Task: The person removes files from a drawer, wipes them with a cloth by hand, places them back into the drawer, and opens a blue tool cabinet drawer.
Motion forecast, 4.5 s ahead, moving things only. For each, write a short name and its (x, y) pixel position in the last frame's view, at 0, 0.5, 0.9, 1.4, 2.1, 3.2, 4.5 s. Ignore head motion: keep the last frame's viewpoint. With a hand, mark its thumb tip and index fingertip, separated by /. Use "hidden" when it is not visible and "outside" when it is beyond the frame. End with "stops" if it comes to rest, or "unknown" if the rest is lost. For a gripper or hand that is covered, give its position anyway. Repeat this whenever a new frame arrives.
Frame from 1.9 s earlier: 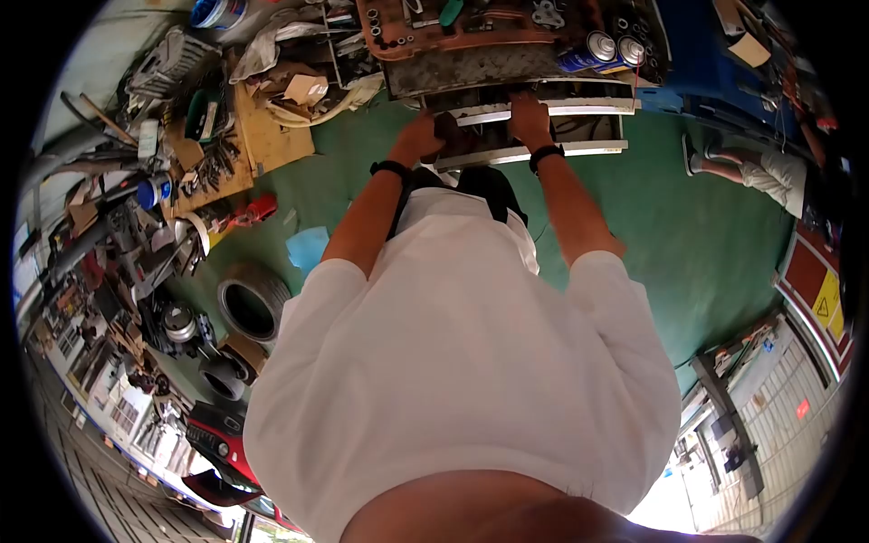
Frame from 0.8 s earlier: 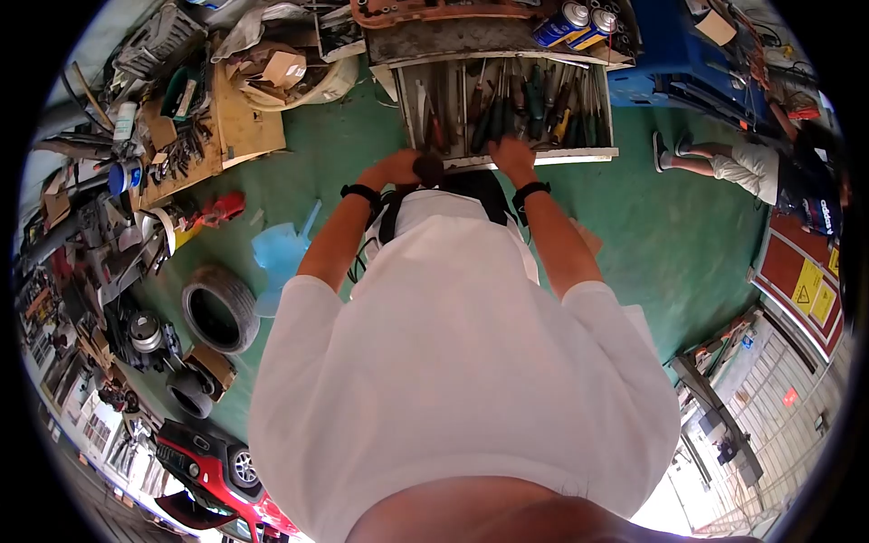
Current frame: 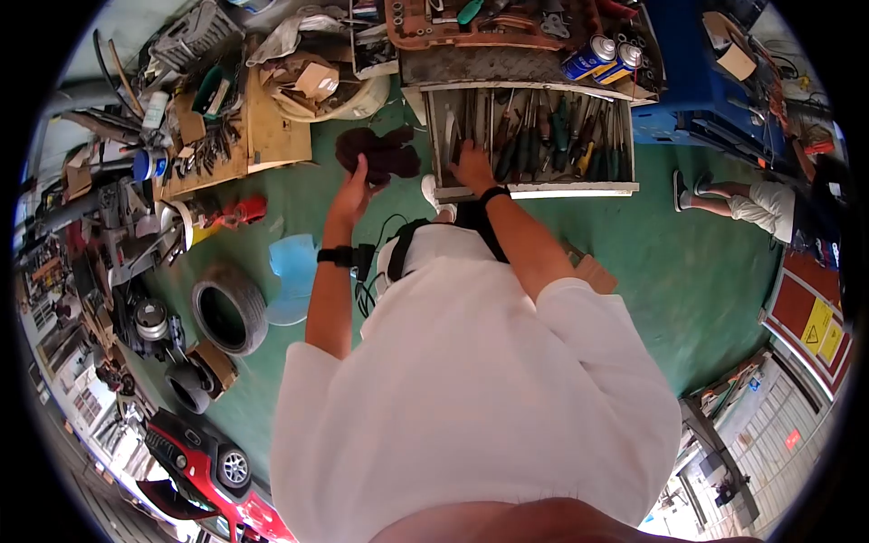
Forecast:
dark maroon cloth: (377, 153) (396, 175) (466, 210) (533, 317) (361, 223) (529, 390) (360, 398)
long metal tool with red-orange handle: (468, 136) (473, 139) (509, 186) (552, 329) (620, 386) (514, 399) (532, 412)
left hand: (361, 153)/(373, 147) (395, 183)/(393, 160) (466, 235)/(464, 198) (519, 322)/(547, 308) (376, 223)/(363, 203) (506, 376)/(534, 392) (333, 415)/(341, 396)
right hand: (449, 162)/(465, 147) (474, 161)/(476, 162) (511, 201)/(518, 200) (552, 324)/(558, 324) (615, 376)/(615, 371) (515, 400)/(533, 400) (563, 426)/(568, 416)

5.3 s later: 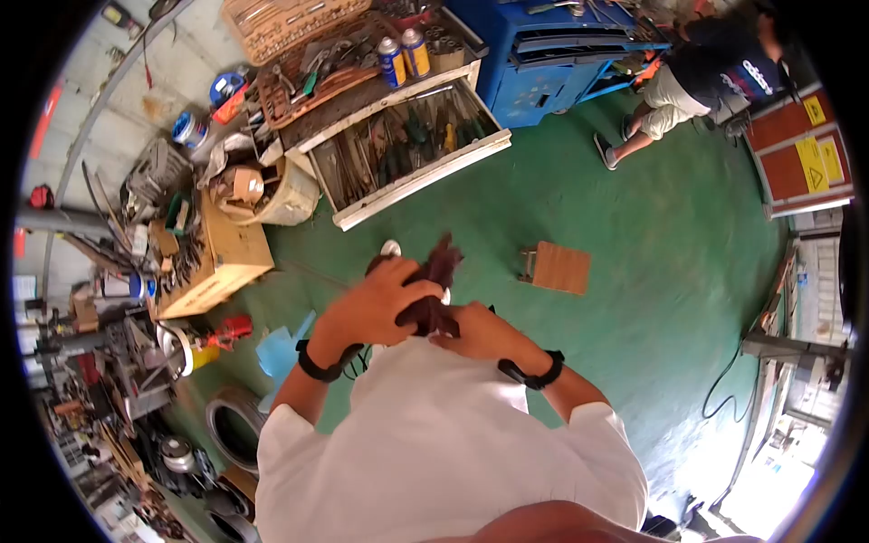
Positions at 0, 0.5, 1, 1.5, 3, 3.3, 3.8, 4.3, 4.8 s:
dark maroon cloth: (429, 292) (458, 267) (475, 264) (474, 224) (351, 124) (361, 126) (371, 102) (372, 52) (371, 83)
long metal tool with red-orange handle: (373, 299) (470, 296) (459, 262) (448, 229) (282, 172) (284, 154) (277, 110) (301, 123) (292, 117)
left hand: (409, 320)/(439, 290) (427, 286)/(452, 262) (435, 252)/(486, 228) (435, 246)/(453, 224) (312, 156)/(295, 177) (318, 140)/(296, 160) (267, 118)/(266, 143) (295, 125)/(281, 141) (285, 122)/(272, 129)
right hand: (436, 340)/(443, 328) (471, 311)/(489, 274) (465, 294)/(492, 272) (435, 261)/(458, 218) (352, 136)/(352, 110) (378, 138)/(365, 113) (387, 104)/(380, 101) (399, 26)/(376, 28) (385, 69)/(378, 73)

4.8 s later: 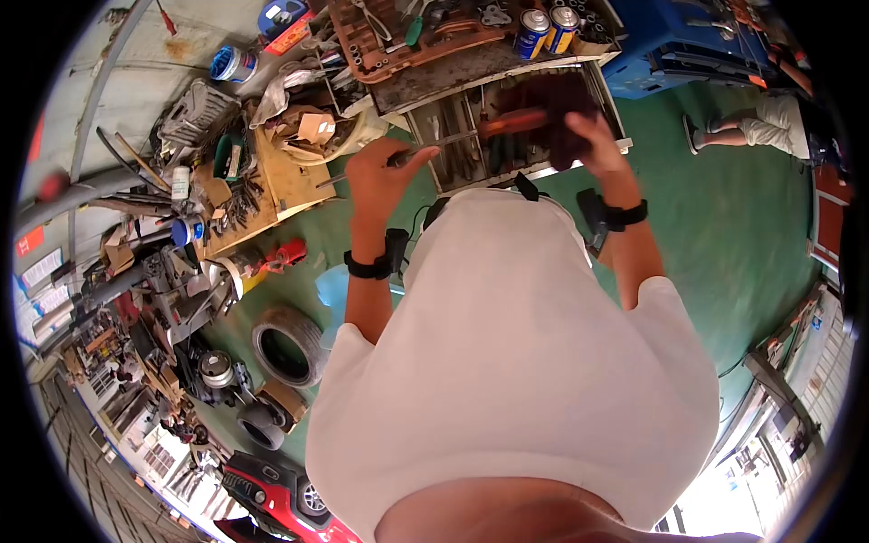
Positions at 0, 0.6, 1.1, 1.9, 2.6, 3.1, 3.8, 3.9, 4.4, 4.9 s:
dark maroon cloth: (550, 115) (571, 136) (603, 142) (576, 157) (572, 155) (460, 140) (441, 182) (445, 177) (544, 165) (443, 192)
long metal tool with red-orange handle: (441, 143) (462, 171) (443, 172) (398, 179) (396, 162) (383, 171) (392, 167) (384, 166) (377, 173) (368, 179)
left hand: (433, 150)/(409, 151) (455, 177)/(448, 191) (462, 176)/(444, 178) (421, 178)/(397, 192) (414, 163)/(393, 174) (407, 172)/(382, 175) (428, 173)/(402, 170) (430, 173)/(402, 170) (402, 180)/(371, 181) (432, 205)/(403, 195)
right hand: (578, 115)/(555, 97) (549, 164)/(557, 115) (591, 161)/(601, 123) (569, 185)/(569, 153) (579, 142)/(590, 124) (453, 141)/(464, 110) (447, 184)/(432, 155) (460, 186)/(441, 159) (545, 179)/(541, 146) (437, 211)/(429, 172)

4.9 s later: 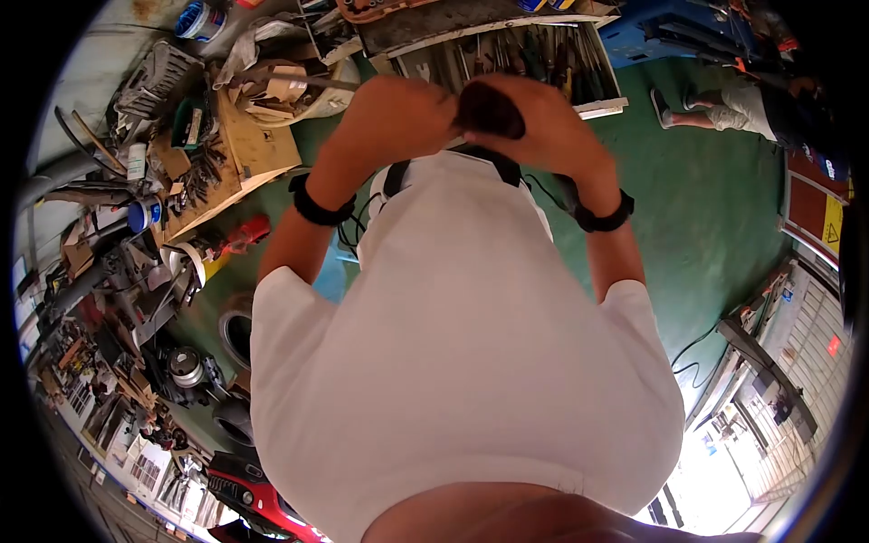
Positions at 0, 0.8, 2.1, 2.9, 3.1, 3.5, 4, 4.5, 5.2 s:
dark maroon cloth: (489, 110) (499, 123) (472, 67) (472, 107) (536, 76) (507, 87) (630, 103) (667, 103) (609, 73)
long metal tool with red-orange handle: (387, 95) (482, 52) (523, 20) (551, 56) (542, 74) (572, 55) (581, 107) (552, 109) (543, 76)
left hand: (468, 128)/(431, 116) (304, 49)/(387, 3) (450, 133)/(425, 107) (455, 165)/(451, 139) (443, 169)/(443, 139) (449, 128)/(436, 111) (475, 137)/(469, 121) (467, 146)/(457, 130) (452, 121)/(431, 112)
right hand: (479, 133)/(475, 84) (487, 127)/(496, 85) (549, 47)/(480, 5) (494, 104)/(484, 59) (568, 73)/(552, 16) (532, 83)/(508, 41) (654, 114)/(645, 69) (700, 119)/(692, 75) (631, 78)/(615, 39)

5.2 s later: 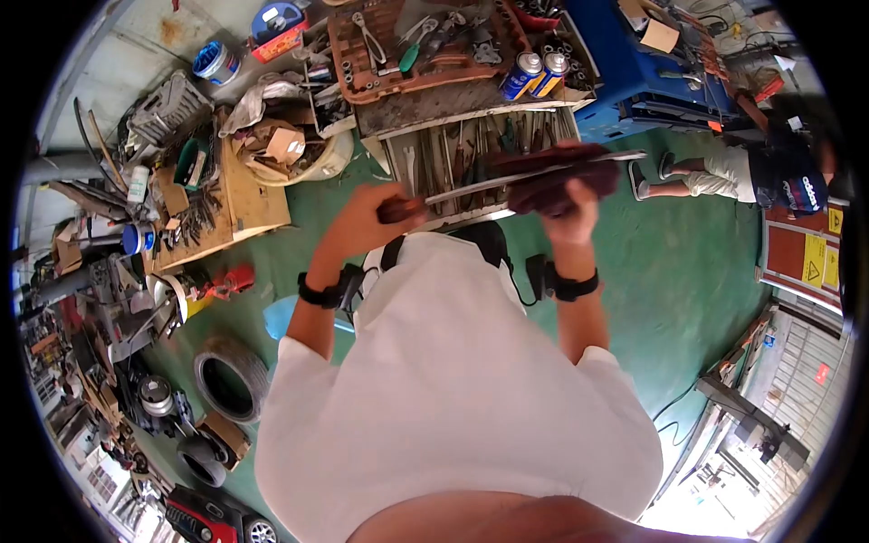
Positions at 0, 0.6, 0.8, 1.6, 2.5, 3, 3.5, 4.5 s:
dark maroon cloth: (557, 181) (637, 203) (511, 192) (462, 233) (459, 238) (535, 226) (549, 229) (482, 240)
long metal tool with red-orange handle: (502, 181) (490, 181) (466, 205) (444, 237) (483, 223) (482, 223) (477, 225) (465, 228)
left hand: (421, 221)/(404, 211) (409, 222)/(391, 212) (433, 220)/(419, 210) (422, 254)/(404, 241) (440, 243)/(417, 232) (421, 239)/(394, 231) (413, 238)/(390, 228) (424, 232)/(407, 218)
right hand: (574, 185)/(567, 146) (666, 219)/(683, 179) (488, 210)/(511, 152) (464, 242)/(457, 206) (474, 237)/(460, 209) (539, 227)/(538, 191) (551, 228)/(548, 196) (495, 240)/(493, 211)

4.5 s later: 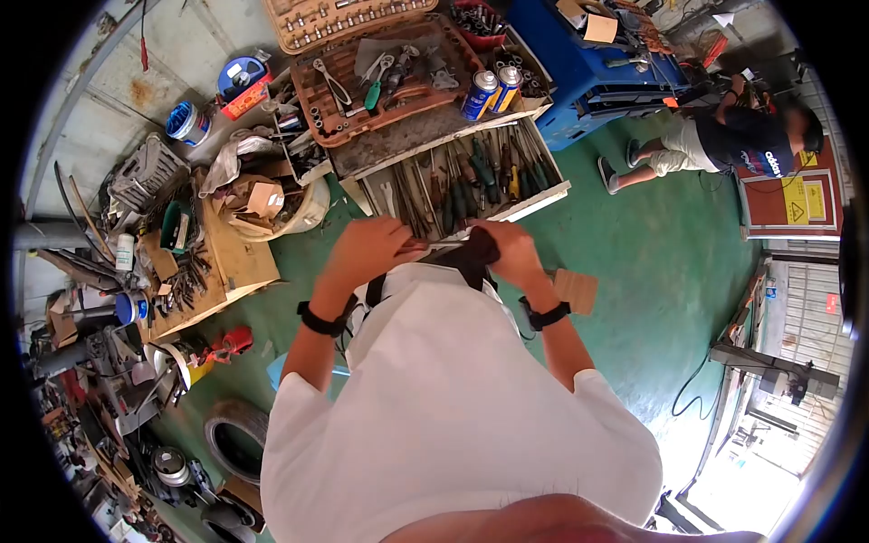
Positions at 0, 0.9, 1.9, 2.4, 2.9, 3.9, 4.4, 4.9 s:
dark maroon cloth: (472, 254) (484, 185) (537, 161) (461, 188) (449, 209) (452, 219) (494, 219) (511, 185)
long metal tool with red-orange handle: (455, 243) (495, 160) (473, 174) (463, 154) (415, 187) (421, 212) (334, 227) (438, 195)
left hand: (417, 254)/(399, 243) (459, 230)/(443, 192) (423, 203)/(414, 202) (399, 193)/(394, 161) (418, 215)/(408, 177) (429, 224)/(413, 191) (241, 291)/(236, 225) (436, 217)/(429, 183)
right hand: (484, 252)/(478, 224) (477, 179)/(501, 146) (555, 167)/(571, 103) (442, 196)/(465, 142) (421, 227)/(427, 167) (438, 235)/(442, 191) (486, 229)/(495, 205) (504, 200)/(538, 148)

